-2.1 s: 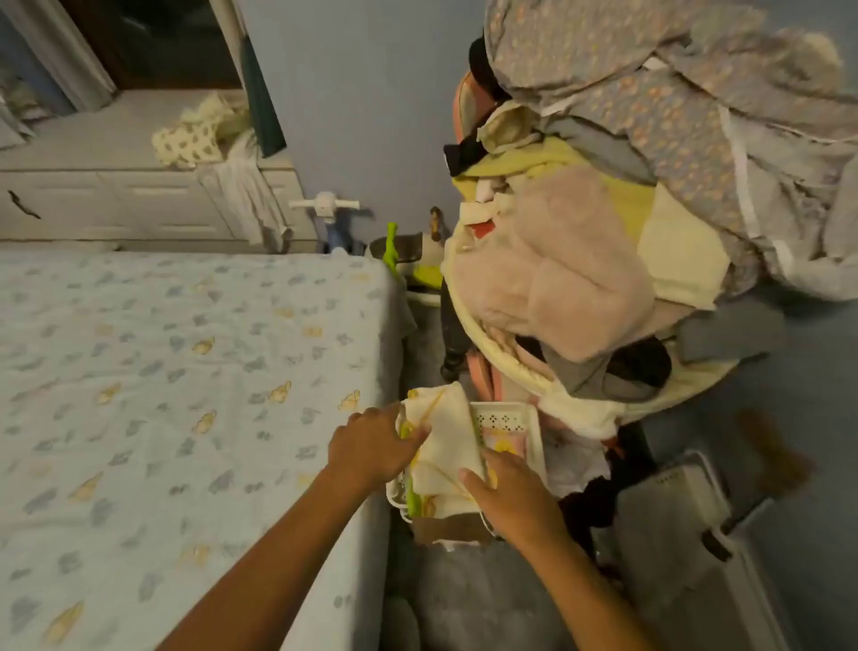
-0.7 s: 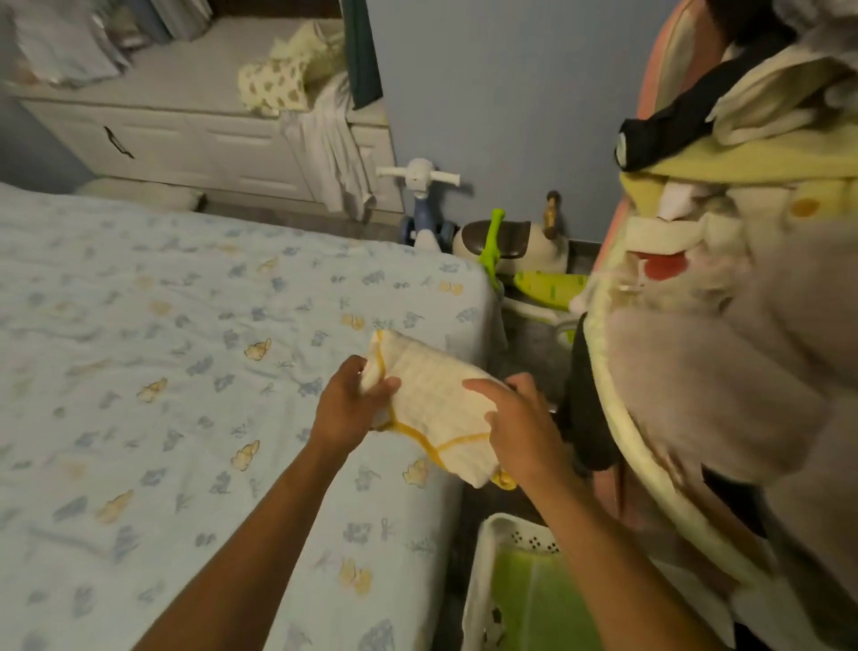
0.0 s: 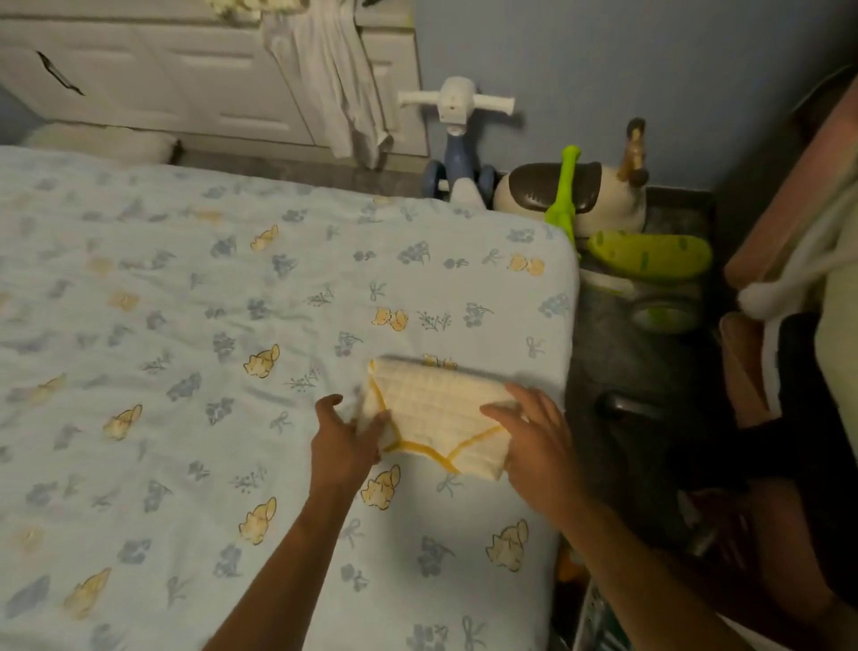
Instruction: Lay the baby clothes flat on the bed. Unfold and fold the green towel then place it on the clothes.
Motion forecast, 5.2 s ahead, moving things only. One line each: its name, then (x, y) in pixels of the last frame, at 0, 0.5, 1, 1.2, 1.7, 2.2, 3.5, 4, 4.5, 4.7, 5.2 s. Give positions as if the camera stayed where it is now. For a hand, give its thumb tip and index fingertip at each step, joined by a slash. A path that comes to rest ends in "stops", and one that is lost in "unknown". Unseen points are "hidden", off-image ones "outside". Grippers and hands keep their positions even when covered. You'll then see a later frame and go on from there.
cream baby onesie with yellow trim: (438, 416) (459, 379) (455, 376) (452, 376) (432, 363) (455, 364) (444, 395) stops
left hand: (385, 411)/(343, 399) (410, 301)/(398, 300) (431, 373)/(452, 347) (430, 372)/(443, 357) (361, 326)/(350, 287) (384, 343)/(384, 328) (409, 458)/(431, 423) (369, 417)/(376, 381) (357, 408)/(318, 383) (361, 404)/(326, 392) (444, 460)/(426, 439)
right hand: (507, 453)/(483, 412) (521, 332)/(525, 347) (471, 382)/(466, 379) (466, 377)/(462, 380) (457, 347)/(457, 322) (561, 360)/(588, 351) (422, 541)/(411, 507) (426, 497)/(436, 447) (516, 422)/(568, 388) (514, 421)/(560, 401) (579, 478)/(596, 448)

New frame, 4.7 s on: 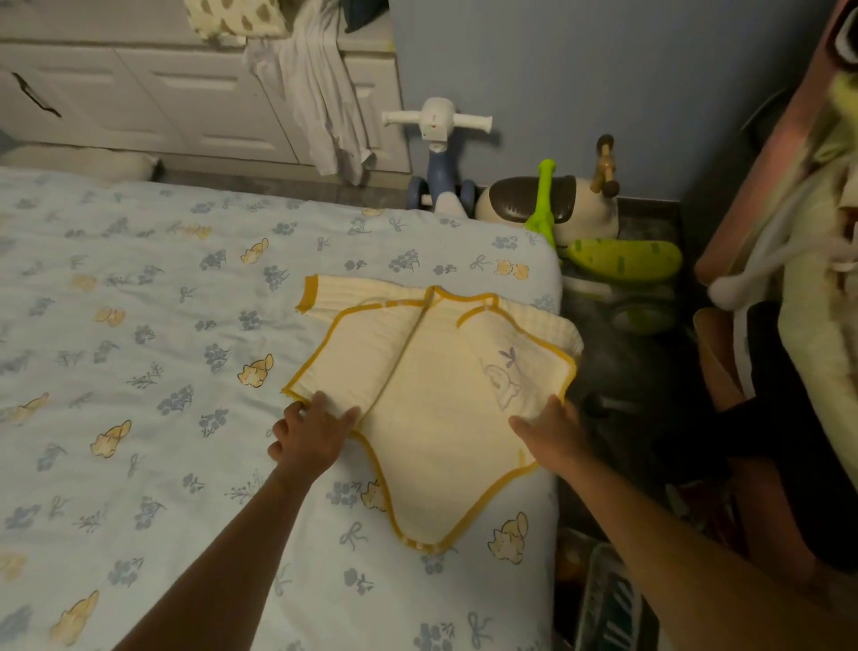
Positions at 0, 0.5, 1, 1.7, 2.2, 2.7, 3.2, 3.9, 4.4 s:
green and yellow towel: hidden outside outside outside outside (405, 638) (401, 620) (397, 640) (405, 623)
left hand: (358, 406)/(322, 398) (446, 452)/(426, 434) outside outside outside (374, 574)/(425, 533) (334, 602)/(322, 582) (347, 601)/(329, 598) (360, 615)/(365, 592)
right hand: (509, 417)/(551, 396) (576, 461)/(589, 434) outside outside outside outside/(431, 631) outside/(442, 638) (470, 637)/outside outside/(427, 595)

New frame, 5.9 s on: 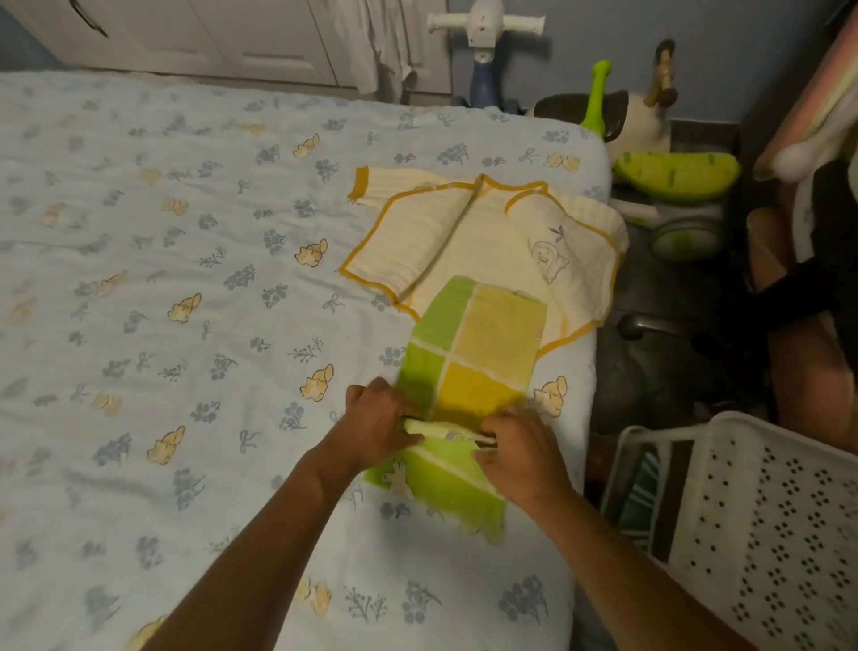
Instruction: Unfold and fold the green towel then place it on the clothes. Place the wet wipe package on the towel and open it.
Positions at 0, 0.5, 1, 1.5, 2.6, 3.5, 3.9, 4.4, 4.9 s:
green and yellow towel: (463, 396) (442, 425) (431, 466) (417, 445) stops
pink wet wipe package: outside outside outside outside (799, 442) (527, 416) stops
left hand: (424, 435)/(421, 424) (382, 588)/(383, 568) outside outside outside (528, 433)/(523, 429) (523, 395)/(523, 404) (529, 368)/(532, 367) (513, 444)/(526, 383)
right hand: (474, 448)/(483, 451) (445, 621)/(443, 597) outside outside (837, 532)/outside (539, 454)/(543, 392) (532, 454)/(541, 388) (533, 450)/(547, 389) (527, 446)/(545, 385)

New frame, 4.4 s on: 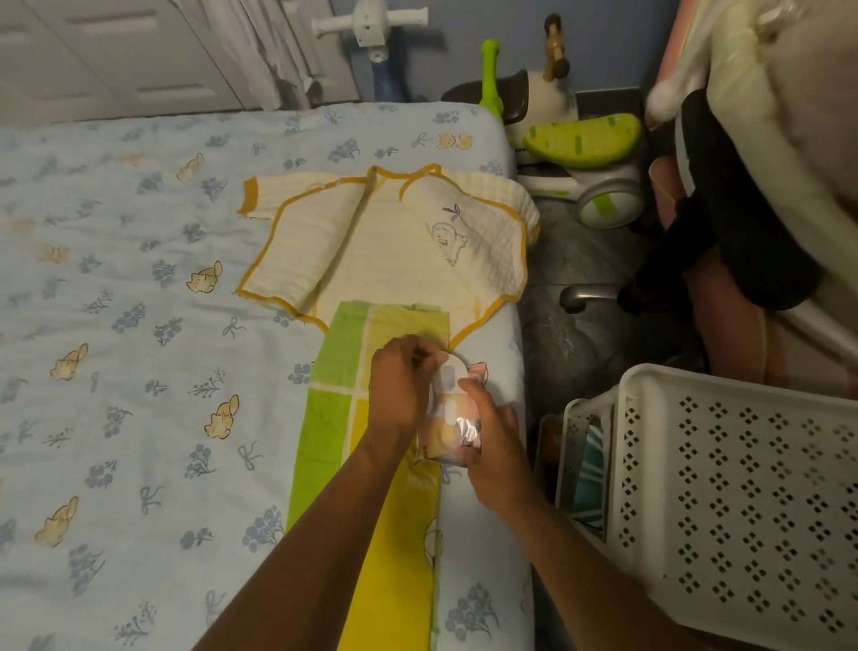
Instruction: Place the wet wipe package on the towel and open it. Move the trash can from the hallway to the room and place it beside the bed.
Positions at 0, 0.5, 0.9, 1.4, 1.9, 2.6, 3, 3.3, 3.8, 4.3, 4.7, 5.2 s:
left hand: (441, 358)/(442, 356) (439, 443)/(442, 376) (459, 429)/(442, 375) unknown
right hand: (461, 446)/(464, 377) (455, 442)/(463, 374) (461, 420)/(471, 352) unknown

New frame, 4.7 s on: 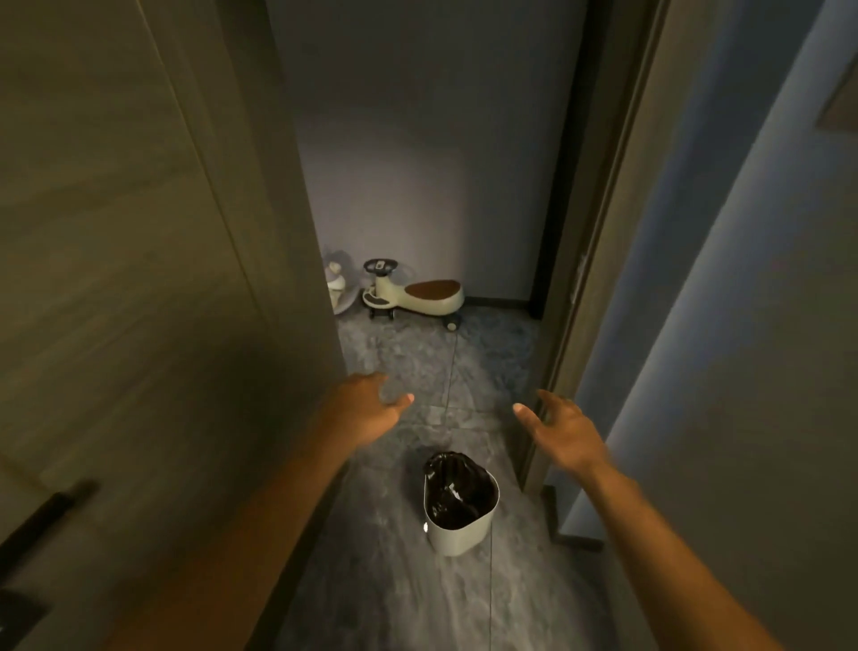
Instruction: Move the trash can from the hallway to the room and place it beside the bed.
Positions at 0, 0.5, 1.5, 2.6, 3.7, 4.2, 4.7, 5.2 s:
white trash can with black liner: (460, 502) (460, 502) (461, 504) (288, 502) hidden hidden hidden hidden
left hand: (413, 393)/(388, 375) (432, 411)/(414, 402) (435, 484)/(426, 473) (278, 500)/(203, 509) unknown
right hand: (517, 404)/(536, 390) (492, 402)/(503, 406) (479, 497)/(492, 488) (304, 459)/(292, 425) unknown

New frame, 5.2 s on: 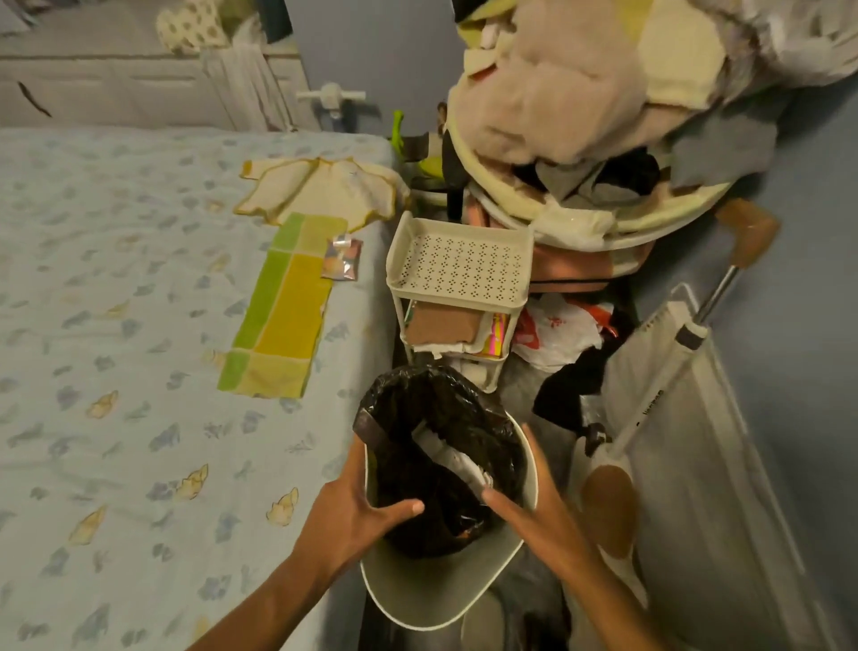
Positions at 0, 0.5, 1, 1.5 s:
white trash can with black liner: (442, 490) (432, 426) (440, 418) (441, 412)
left hand: (430, 497)/(370, 413) (424, 431)/(393, 389) (431, 425)/(408, 390) (427, 426)/(400, 388)
right hand: (479, 492)/(518, 422) (453, 428)/(478, 391) (458, 420)/(481, 392) (462, 412)/(485, 390)

